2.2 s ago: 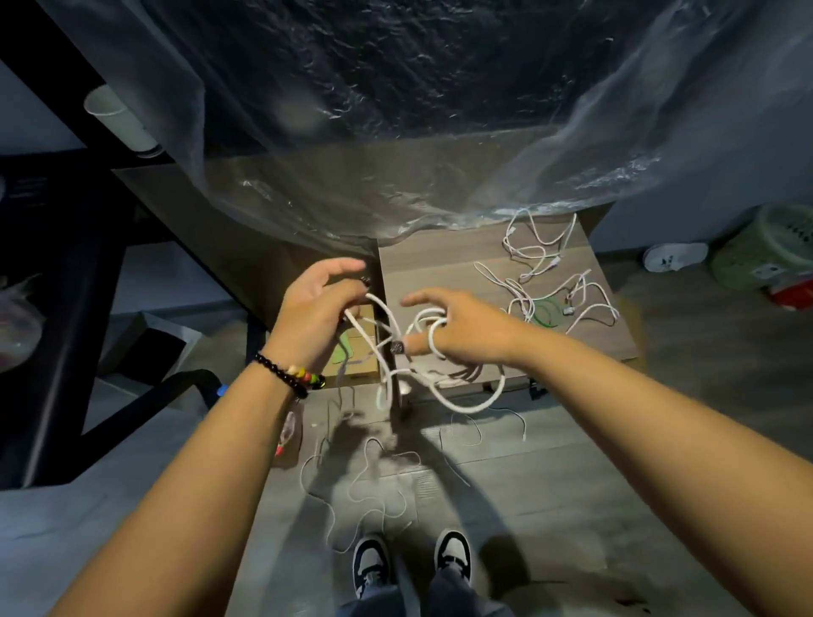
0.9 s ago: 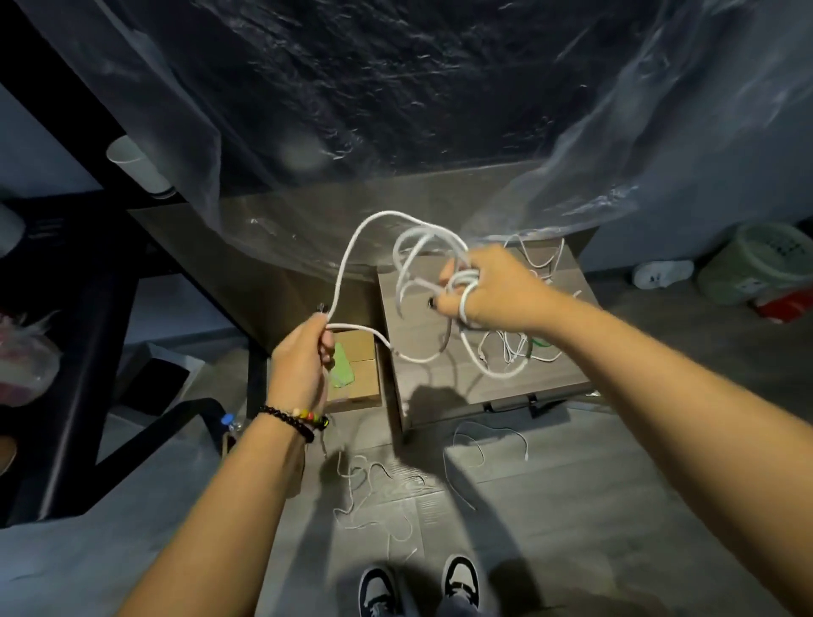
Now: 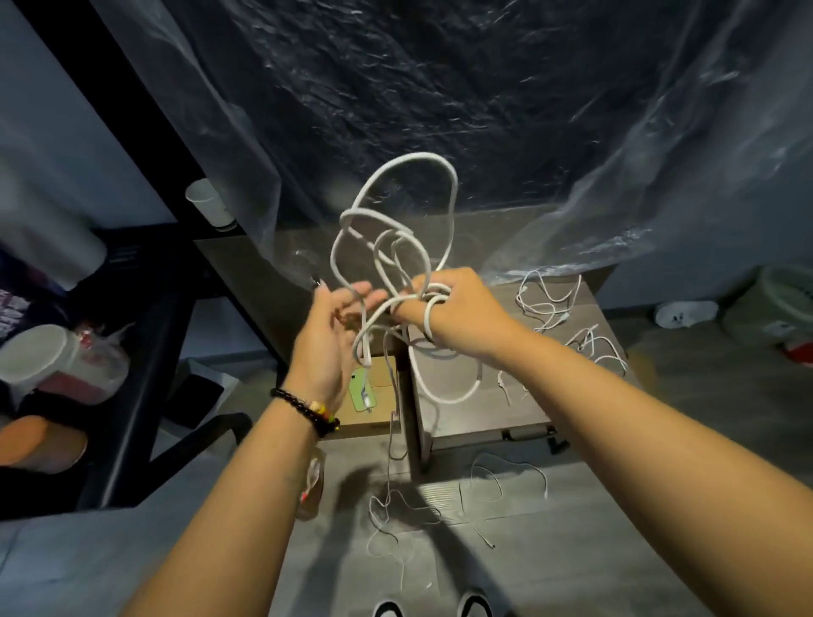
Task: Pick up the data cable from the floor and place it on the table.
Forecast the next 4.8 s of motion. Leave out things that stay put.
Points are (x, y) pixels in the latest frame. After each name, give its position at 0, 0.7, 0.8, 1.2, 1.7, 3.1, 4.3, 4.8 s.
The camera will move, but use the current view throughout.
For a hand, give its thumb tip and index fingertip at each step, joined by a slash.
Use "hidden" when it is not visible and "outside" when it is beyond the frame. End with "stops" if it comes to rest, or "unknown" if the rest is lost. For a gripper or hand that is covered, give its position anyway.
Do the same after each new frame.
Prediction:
long tangled white cable bundle: (406, 280) (447, 294) (439, 315) (430, 317) (455, 314) (496, 334) (512, 330) (499, 292)
left hand: (323, 285)/(375, 289) (358, 337)/(364, 353) (375, 313)/(378, 329) (385, 283)/(396, 293) (420, 250)/(437, 282) (458, 307)/(464, 298) (417, 285)/(408, 305) (432, 264)/(473, 279)
right hand: (392, 310)/(412, 322) (442, 327)/(456, 327) (428, 347)/(440, 342) (414, 348)/(414, 327) (435, 354)/(444, 353) (471, 364)/(483, 362) (508, 354)/(506, 344) (481, 305)/(496, 291)

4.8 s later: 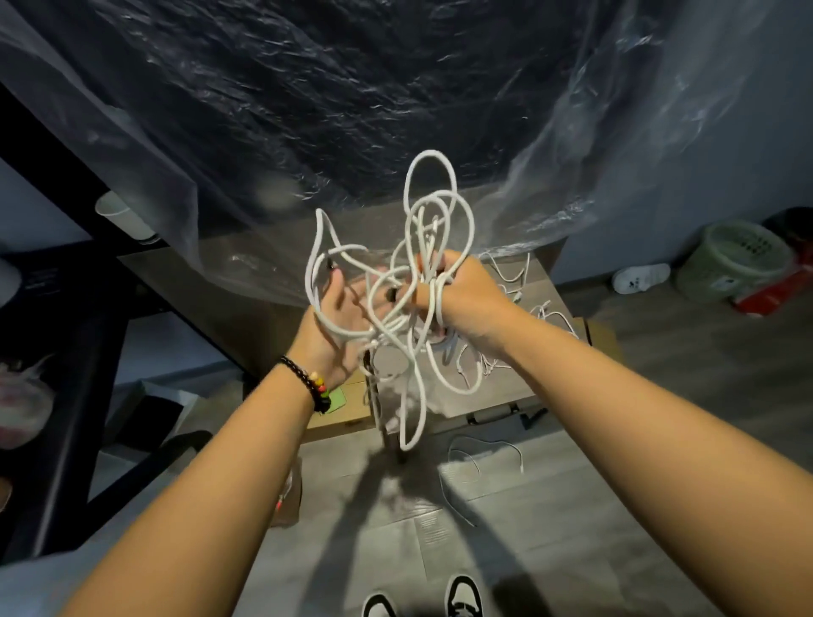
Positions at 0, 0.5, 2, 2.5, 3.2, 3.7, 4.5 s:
long tangled white cable bundle: (417, 286) (488, 255) (534, 193) (475, 191) (437, 316) stops
left hand: (348, 263)/(394, 274) (338, 349)/(343, 340) (441, 340)/(449, 350) (421, 223)/(439, 229) (429, 306)/(422, 300) (421, 330)/(421, 319) (463, 482)/(465, 455)
right hand: (396, 303)/(405, 288) (466, 260)/(473, 243) (561, 157)/(578, 176) (497, 209)/(491, 193) (456, 328)/(445, 298) (473, 321)/(458, 285) (493, 492)/(498, 460)

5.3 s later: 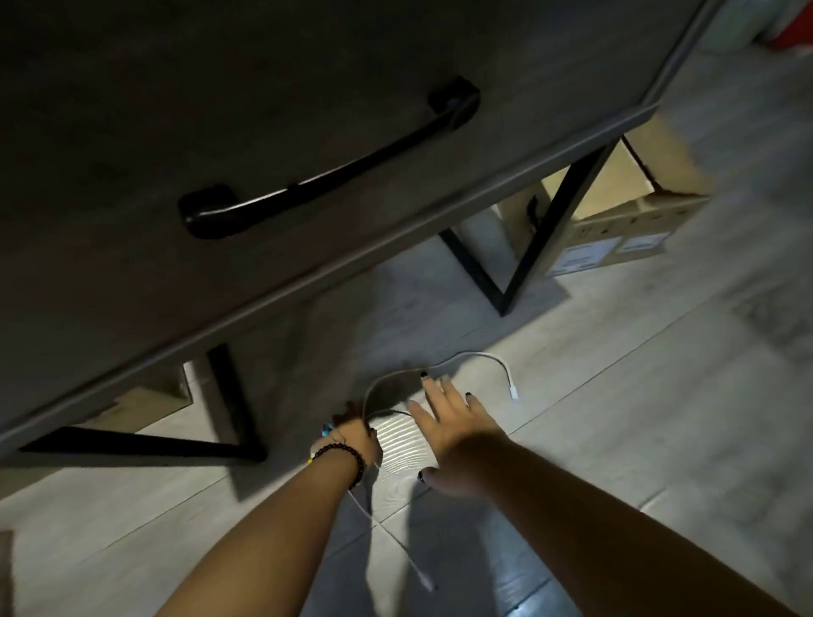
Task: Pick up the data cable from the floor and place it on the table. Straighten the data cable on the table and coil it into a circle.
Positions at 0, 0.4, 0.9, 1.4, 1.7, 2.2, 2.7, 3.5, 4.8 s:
short white data cable: (379, 410) (406, 429) hidden hidden hidden hidden outside outside outside
left hand: (374, 431)/(357, 410) (374, 436)/(367, 433) unknown
right hand: (421, 462)/(408, 390) (446, 534)/(435, 422) unknown

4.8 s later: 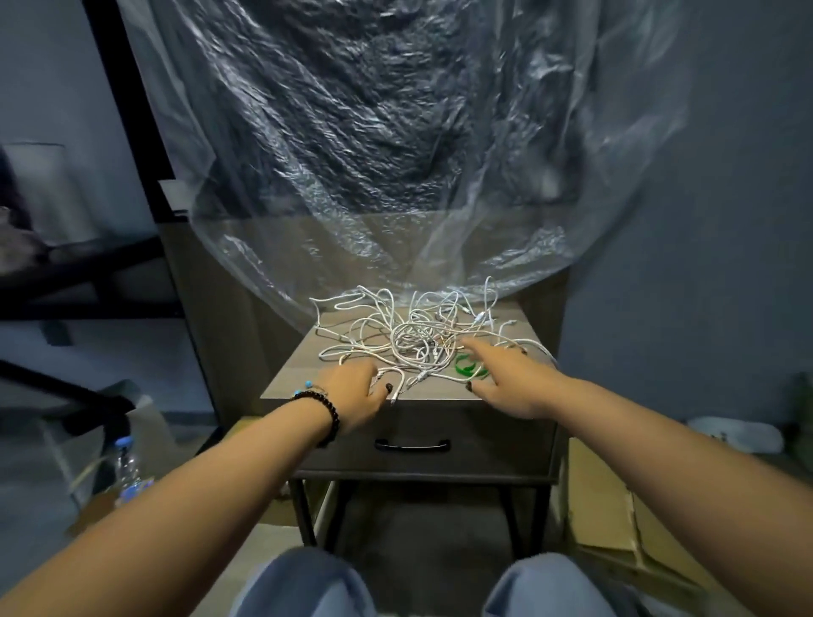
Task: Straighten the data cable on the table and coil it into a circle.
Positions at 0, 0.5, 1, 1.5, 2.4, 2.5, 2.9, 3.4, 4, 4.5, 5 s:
long tangled white cable bundle: (387, 333) (387, 333) (387, 333) (393, 337) (391, 333) (387, 332) (364, 329) (366, 324) (402, 329) (385, 329) (402, 343)
left hand: (386, 382)/(374, 375) (404, 422)/(408, 406) (399, 377)/(377, 342) (364, 352)/(342, 324) (350, 341)/(350, 341) (349, 340)/(348, 339) (327, 327)/(326, 324) (323, 324)/(318, 312) (340, 329)/(347, 329) (322, 295)/(337, 290) (366, 331)/(376, 322)
right hand: (470, 385)/(459, 336) (461, 415)/(456, 375) (452, 369)/(449, 340) (394, 351)/(408, 307) (405, 314)/(398, 300) (406, 318)/(391, 297) (360, 322)/(357, 328) (375, 306)/(372, 312) (460, 334)/(454, 335) (417, 350)/(409, 348) (419, 379)/(409, 388)

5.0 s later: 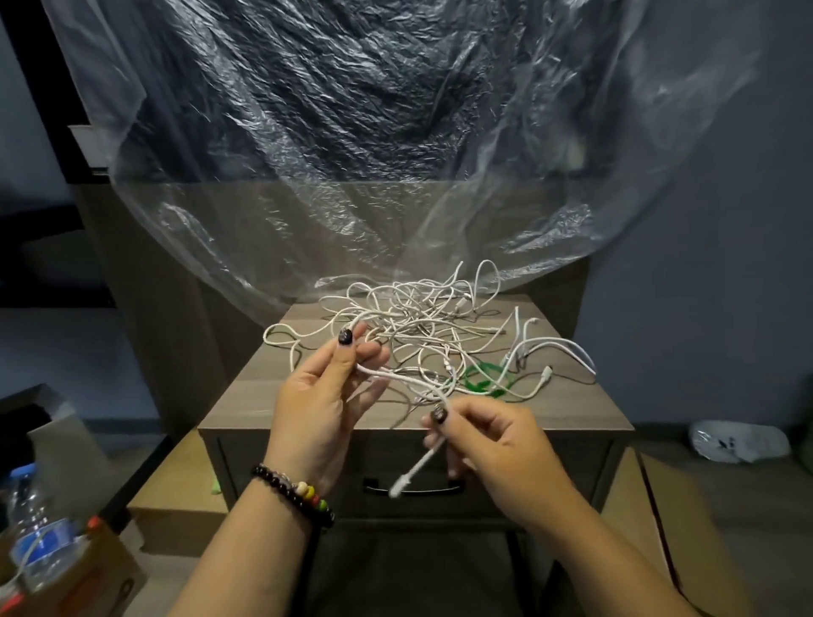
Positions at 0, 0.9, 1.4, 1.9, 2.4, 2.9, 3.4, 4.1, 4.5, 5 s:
long tangled white cable bundle: (400, 350) (424, 365) (408, 349) (401, 341) (417, 351) (386, 362) (409, 366) (387, 374) (364, 388) (390, 399)
left hand: (355, 339)/(371, 325) (450, 436)/(470, 432) (366, 355)/(364, 365) (339, 358)/(338, 361) (405, 384)/(429, 370) (378, 395)/(400, 378) (405, 380)/(436, 372) (376, 374)/(392, 366) (303, 378)/(304, 380) (360, 394)/(381, 397)
right hand: (436, 413)/(423, 428) (471, 397)/(436, 368) (466, 385)/(449, 392) (446, 375)/(434, 376) (449, 402)/(445, 427) (416, 434)/(391, 439) (428, 425)/(419, 460) (409, 437)/(386, 469) (399, 455)/(391, 485) (428, 458)/(417, 457)

